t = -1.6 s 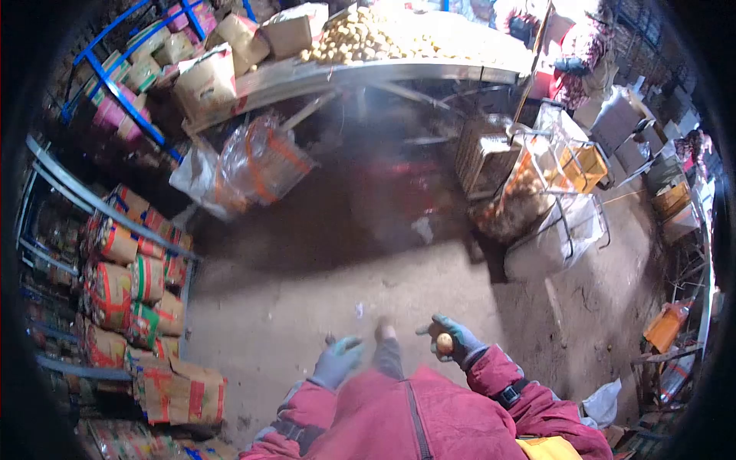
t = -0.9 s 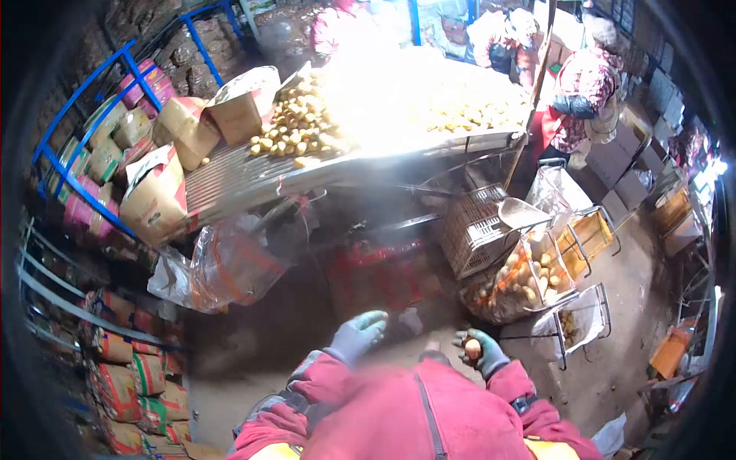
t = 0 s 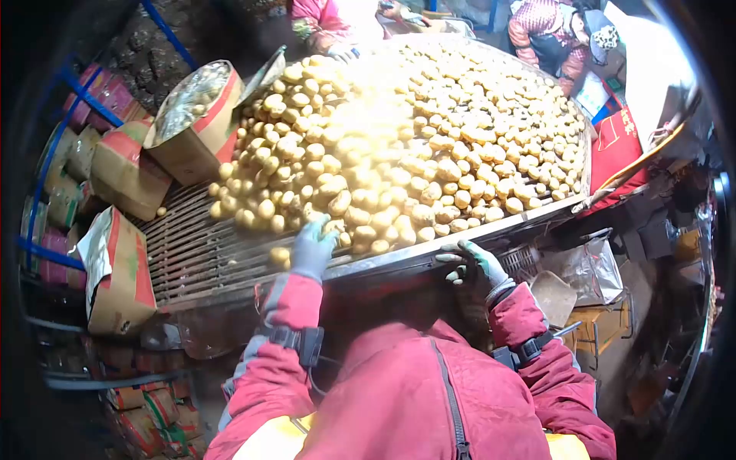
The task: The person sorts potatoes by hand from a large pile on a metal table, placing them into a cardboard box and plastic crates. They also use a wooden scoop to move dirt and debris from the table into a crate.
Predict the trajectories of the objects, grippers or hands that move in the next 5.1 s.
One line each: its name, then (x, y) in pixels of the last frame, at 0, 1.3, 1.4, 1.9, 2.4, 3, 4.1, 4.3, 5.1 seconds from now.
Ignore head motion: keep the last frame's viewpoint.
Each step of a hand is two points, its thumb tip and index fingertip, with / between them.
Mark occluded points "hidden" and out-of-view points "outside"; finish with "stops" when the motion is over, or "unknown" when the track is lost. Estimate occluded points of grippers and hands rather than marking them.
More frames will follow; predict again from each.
plastic-lined cardboard box: hidden (661, 199) (661, 199) (661, 199) (661, 199) (618, 305) (573, 278) (559, 276) (561, 265)
dirty beige scoop: (552, 298) (552, 298) (552, 298) (552, 298) (552, 298) (552, 298) (552, 298) (558, 299) (570, 278)
left hand: (335, 234)/(327, 218) (457, 181)/(463, 159) (462, 182)/(467, 159) (497, 186)/(498, 164) (510, 251)/(517, 247) (548, 323)/(530, 328) (467, 294)/(468, 304) (445, 307)/(444, 308) (463, 316)/(463, 305)
right hand: (466, 240)/(446, 248) (510, 214)/(495, 222) (518, 222)/(500, 226) (519, 224)/(506, 218) (518, 299)/(506, 287) (544, 338)/(543, 330) (554, 328)/(547, 326) (536, 310)/(533, 310) (555, 295)/(552, 297)

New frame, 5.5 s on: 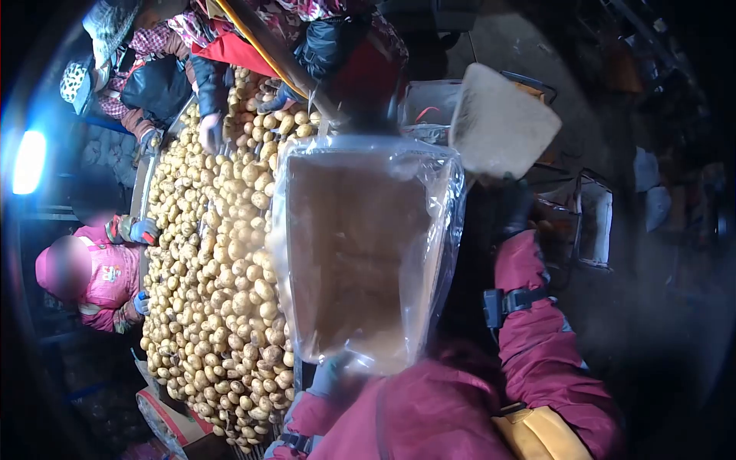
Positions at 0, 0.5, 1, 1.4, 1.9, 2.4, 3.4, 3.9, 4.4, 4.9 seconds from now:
plastic-lined cardboard box: (368, 253) (396, 228) (388, 215) (394, 195) stops
dirty beige scoop: (501, 124) (586, 127) (489, 139) (297, 257) (213, 407) outside outside stops
large brownish potato: hidden hidden (378, 318) (298, 377) (264, 435) outside (272, 370) hidden hidden hidden
left hand: (357, 365)/(361, 359) (367, 311)/(379, 311) (372, 289)/(387, 305) (278, 356)/(305, 351) (247, 423)/(262, 424) outside (231, 416)/(227, 413) (247, 406)/(245, 405) (256, 429)/(257, 425) outside
right hand: (505, 178)/(504, 181) (577, 181)/(575, 176) (515, 202)/(514, 206) (353, 273)/(366, 279) (223, 394)/(231, 393) (232, 416)/(241, 417) (247, 359)/(257, 368) (243, 329)/(252, 334) (254, 339)/(262, 346) (257, 335)/(265, 343)

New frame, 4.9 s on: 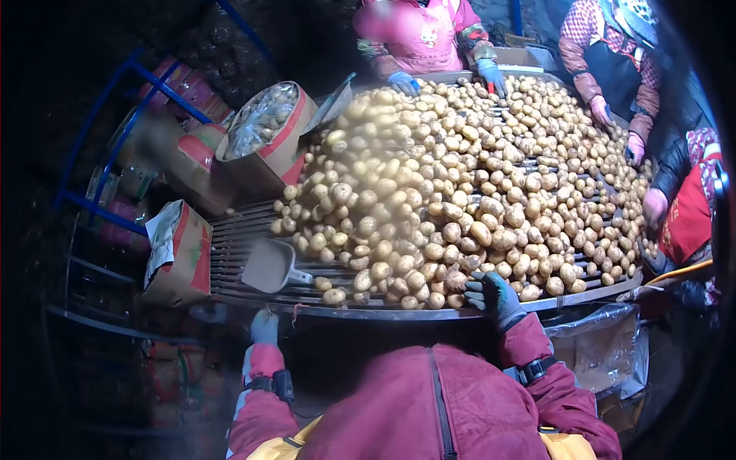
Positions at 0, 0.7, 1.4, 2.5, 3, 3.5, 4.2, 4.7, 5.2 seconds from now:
large brownish potato: hidden hidden (467, 257) (491, 298) (505, 325) (528, 344) (542, 338) (547, 344) (582, 407)
oblong yellow potato: hidden hidden hidden hidden hidden hidden hidden (557, 296) (600, 390)
left hand: (276, 318)/(269, 311) (378, 189)/(362, 171) (410, 164)/(406, 147) (334, 326)/(334, 327) (415, 291)/(413, 280) (484, 245)/(493, 214) (514, 246)/(519, 223) (559, 301)/(557, 290) (554, 325)/(558, 322)
right hand: (490, 273)/(474, 276) (471, 273)/(470, 264) (475, 237)/(456, 240) (498, 277)/(479, 280) (514, 310)/(498, 303) (541, 321)/(525, 319) (558, 317)/(545, 309) (562, 324)/(554, 312) (604, 395)/(596, 387)

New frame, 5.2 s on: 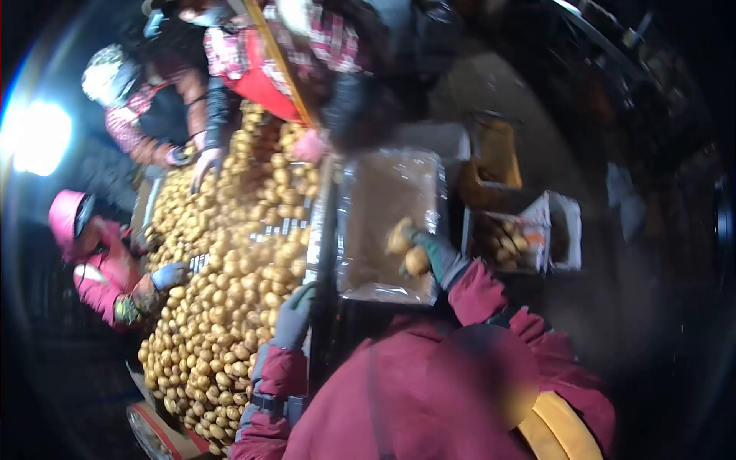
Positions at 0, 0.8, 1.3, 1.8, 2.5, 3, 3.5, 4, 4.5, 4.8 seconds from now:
large brownish potato: (416, 261) hidden hidden hidden hidden hidden (286, 298) (332, 292) (340, 290) (371, 281)
round yellow potato: hidden hidden hidden hidden hidden hidden hidden (246, 225) (272, 277) (331, 255)
left hand: (311, 296)/(315, 286) (272, 329)/(262, 318) (258, 369)/(227, 377) (246, 302)/(222, 291) (209, 313)/(202, 306) (220, 301)/(206, 292) (239, 274)/(232, 265) (245, 234)/(244, 226) (265, 255)/(277, 262) (322, 249)/(335, 243)
right hand: (407, 232)/(398, 240) (364, 223)/(355, 229) (274, 339)/(273, 343) (254, 304)/(258, 307) (279, 284)/(283, 297) (278, 282)/(287, 298) (274, 286)/(273, 295) (320, 276)/(315, 285) (310, 264)/(306, 277) (327, 269)/(323, 266)

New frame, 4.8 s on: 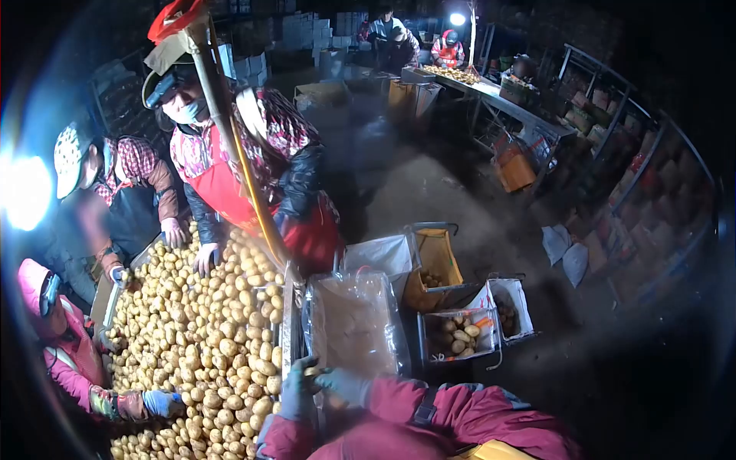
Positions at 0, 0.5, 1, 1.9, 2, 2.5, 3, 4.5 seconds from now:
large brownish potato: (351, 389) (398, 367) (383, 362) (361, 360) (357, 358) (362, 360) hidden (333, 386)
round yellow potato: (311, 371) (379, 346) (366, 347) hidden hidden hidden (345, 339) (345, 339)
left hand: (304, 367)/(313, 361) (298, 363)/(313, 363) (266, 390)/(283, 390) (271, 412)/(252, 394) (271, 405)/(252, 385) (292, 359)/(284, 344) (360, 377)/(355, 354) (314, 372)/(315, 380)
right hand: (308, 383)/(303, 382) (390, 329)/(370, 363) (366, 343)/(361, 348) (355, 331)/(341, 351) (355, 329)/(339, 346) (361, 337)/(353, 340) (361, 365)/(350, 373) (326, 372)/(317, 381)

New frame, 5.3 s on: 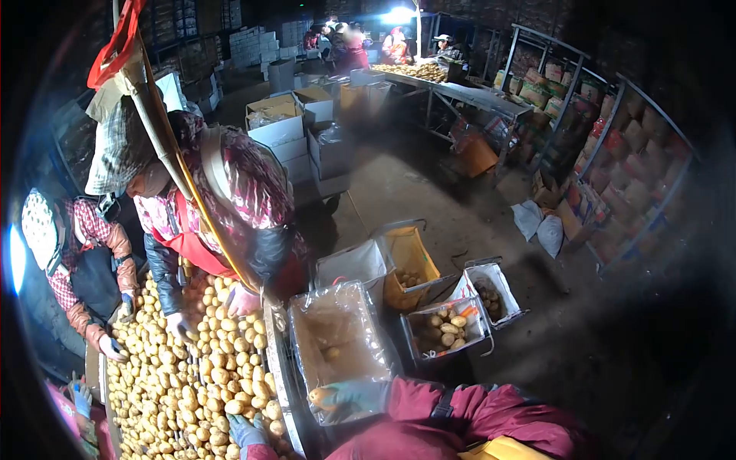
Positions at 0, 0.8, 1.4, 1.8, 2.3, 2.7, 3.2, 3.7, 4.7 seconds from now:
large brownish potato: (323, 398) (336, 398) (334, 400) (329, 412) (309, 415) (317, 407) (345, 355) (342, 353) (394, 319)
left hand: (260, 419)/(232, 413) (238, 455)/(209, 446) (241, 433)/(208, 423) (242, 407)/(211, 397) (313, 419)/(290, 397) (305, 397)/(299, 384) (247, 407)/(234, 395) (284, 434)/(261, 426) (304, 428)/(275, 409)
right hand: (323, 400)/(312, 398) (325, 381)/(321, 403) (323, 382)/(317, 403) (316, 395)/(313, 408) (294, 394)/(295, 413) (307, 389)/(306, 404) (350, 357)/(335, 353) (349, 355)/(334, 358) (404, 319)/(388, 331)

